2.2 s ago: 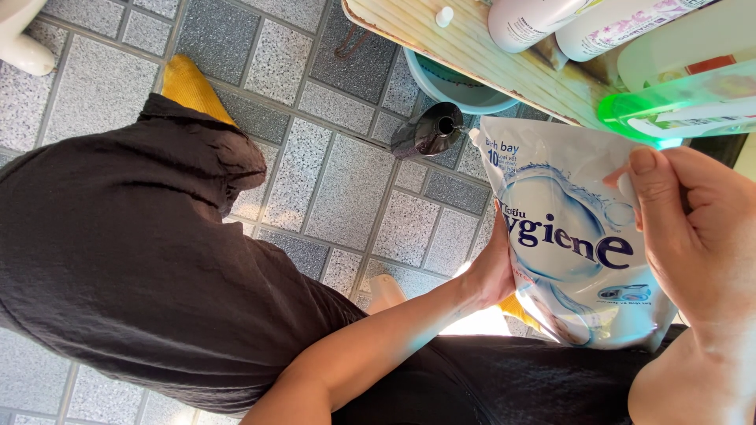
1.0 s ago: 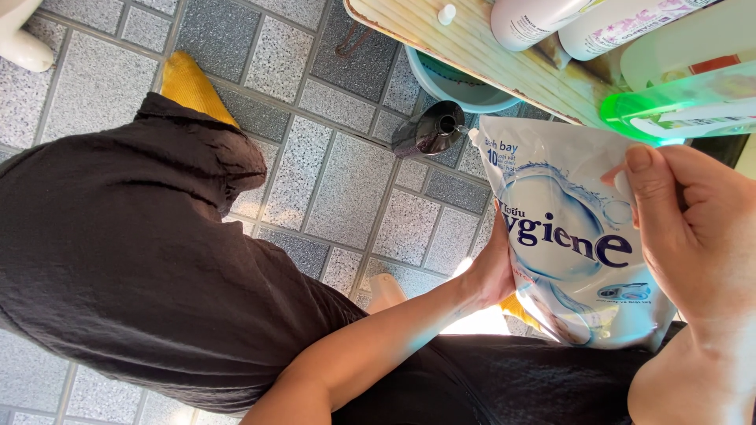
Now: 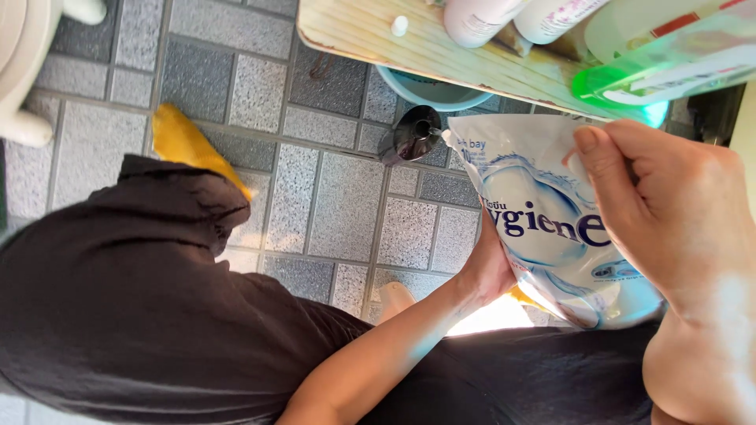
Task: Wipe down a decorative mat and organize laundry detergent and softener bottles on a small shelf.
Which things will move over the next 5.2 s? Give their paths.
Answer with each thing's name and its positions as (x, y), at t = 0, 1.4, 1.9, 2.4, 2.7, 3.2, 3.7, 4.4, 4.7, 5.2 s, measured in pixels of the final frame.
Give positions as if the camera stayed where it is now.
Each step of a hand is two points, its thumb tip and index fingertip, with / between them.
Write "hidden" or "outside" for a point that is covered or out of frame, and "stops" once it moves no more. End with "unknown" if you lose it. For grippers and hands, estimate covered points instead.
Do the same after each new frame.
left hand: (490, 199)/(543, 202) (493, 207)/(549, 225) (491, 203)/(545, 218) (486, 200)/(543, 206) (486, 197)/(543, 202) (487, 198)/(542, 202) (487, 197)/(543, 201) (486, 195)/(539, 198) (480, 194)/(517, 194) (486, 209)/(479, 191)
right hand: (589, 134)/(585, 147) (579, 156)/(590, 180) (580, 134)/(585, 156) (584, 133)/(581, 152) (587, 133)/(579, 152) (584, 126)/(579, 150) (582, 129)/(576, 146) (589, 130)/(582, 152) (662, 158)/(635, 193) (706, 194)/(667, 228)

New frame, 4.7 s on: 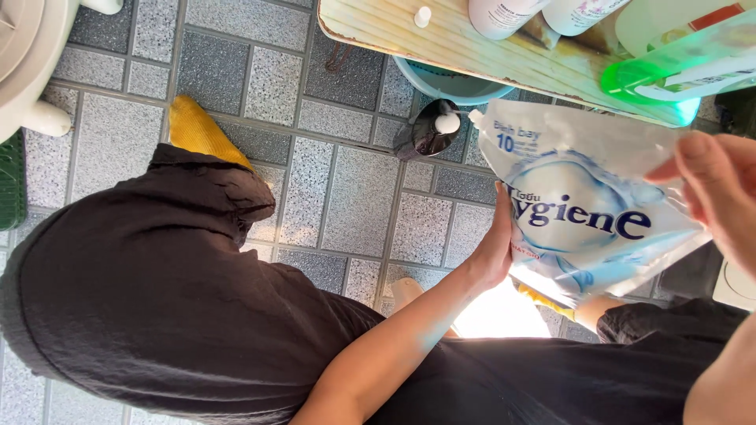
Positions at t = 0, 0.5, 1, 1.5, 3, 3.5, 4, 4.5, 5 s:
white and blue Hygiene refill pouch: (581, 203) (577, 207) (584, 209) (582, 211) (595, 194) (589, 192) stops
small white screw cap: (423, 17) (423, 17) (423, 17) (423, 17) (575, 191) (585, 196) (571, 199) stops
left hand: (501, 187)/(537, 187) (506, 202)/(498, 185) (505, 202)/(498, 195) (406, 131)/(411, 132) (555, 203)/(553, 189) (547, 206)/(553, 196) (549, 212)/(542, 200) (552, 212)/(551, 203) (551, 203)/(540, 196)
right hand: (687, 148)/(659, 184) (731, 185)/(691, 220) (731, 197)/(702, 213) (686, 146)/(683, 151) (611, 206)/(619, 195) (604, 207)/(612, 199) (602, 213)/(611, 203) stops

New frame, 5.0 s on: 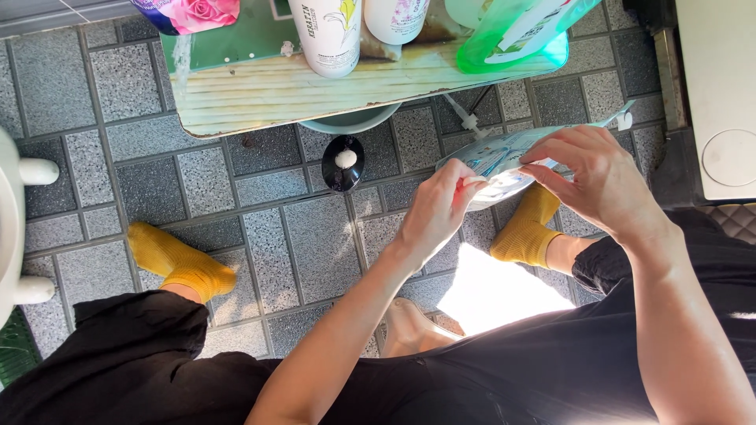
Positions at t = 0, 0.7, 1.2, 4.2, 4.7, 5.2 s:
white and blue Hygiene refill pouch: (506, 162) (509, 163) (509, 164) hidden hidden outside
left hand: (479, 184)/(469, 180) (476, 181)/(462, 187) (485, 198)/(473, 179) (278, 13)/(271, 1) (277, 12)/(282, 12) (272, 16)/(268, 12)

